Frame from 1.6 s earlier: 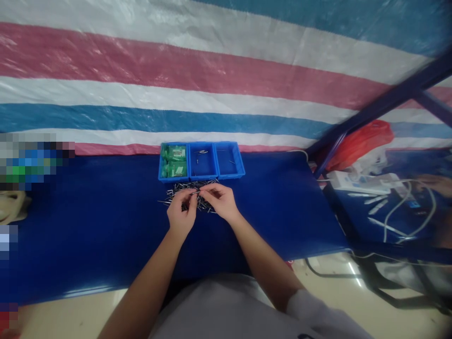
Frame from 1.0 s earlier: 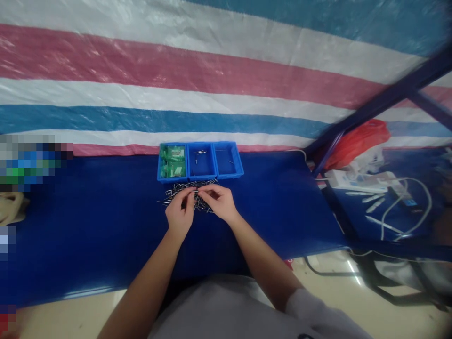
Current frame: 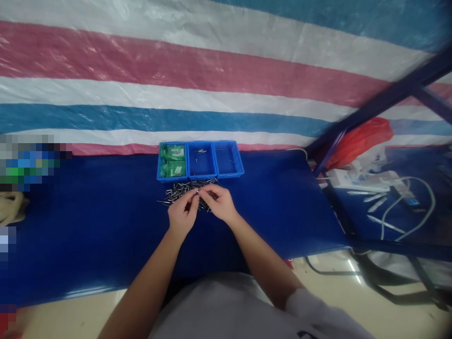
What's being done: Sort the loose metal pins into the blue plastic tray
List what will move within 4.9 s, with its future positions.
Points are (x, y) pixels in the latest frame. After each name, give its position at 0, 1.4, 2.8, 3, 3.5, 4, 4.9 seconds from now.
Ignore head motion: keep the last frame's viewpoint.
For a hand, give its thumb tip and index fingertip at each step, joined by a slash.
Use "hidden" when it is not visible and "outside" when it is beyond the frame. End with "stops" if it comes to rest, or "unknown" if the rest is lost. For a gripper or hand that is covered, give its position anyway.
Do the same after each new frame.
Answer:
left hand: (197, 198)/(197, 190) (194, 196)/(194, 193) (199, 198)/(198, 191) (199, 198)/(198, 191) (195, 196)/(194, 191) (195, 197)/(194, 190) (185, 195)/(192, 196)

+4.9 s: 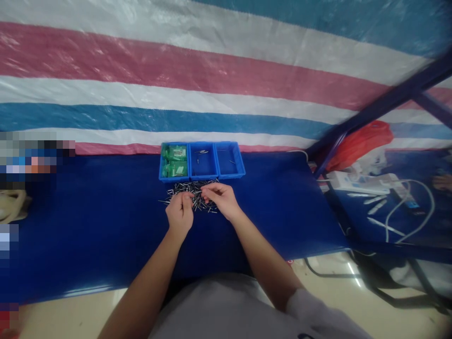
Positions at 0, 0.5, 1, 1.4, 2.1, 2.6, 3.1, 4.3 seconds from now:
thin metal pin: (202, 191) (226, 155) stops
left hand: (186, 195)/(193, 196) (187, 195)/(193, 196) (188, 195)/(193, 196) (189, 195)/(193, 196) (189, 195)/(194, 196) (189, 195)/(194, 196) (202, 200)/(202, 197) (193, 197)/(193, 194)
right hand: (203, 190)/(202, 188) (216, 180)/(213, 178) (206, 193)/(199, 191) (208, 191)/(199, 190) (208, 192)/(201, 188) (208, 193)/(201, 188) (202, 194)/(204, 185) (203, 192)/(206, 187)

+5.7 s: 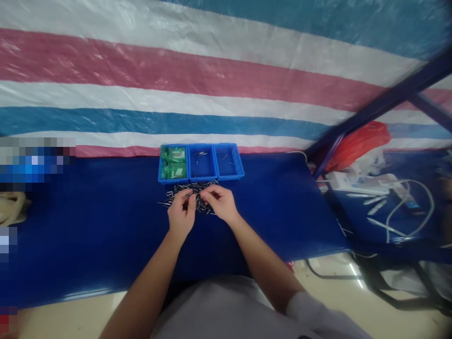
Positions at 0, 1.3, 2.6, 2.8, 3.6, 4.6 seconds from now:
right hand: (200, 193)/(201, 196) (206, 189)/(207, 201) (206, 190)/(210, 205) (204, 191)/(206, 203) (200, 193)/(198, 193) (199, 195)/(200, 195)

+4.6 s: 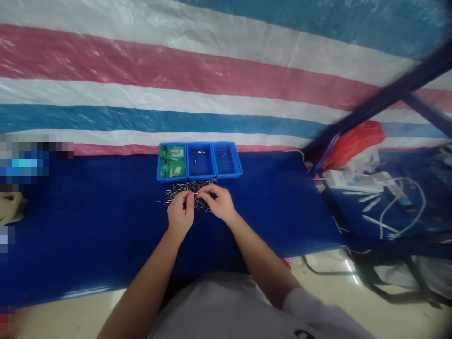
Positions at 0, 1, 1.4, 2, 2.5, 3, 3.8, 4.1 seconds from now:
right hand: (198, 193)/(198, 193) (197, 195)/(194, 194) (200, 191)/(199, 183) (199, 191)/(201, 189) (198, 192)/(199, 191) (198, 192)/(198, 190) (197, 194)/(195, 191) (197, 195)/(192, 192)

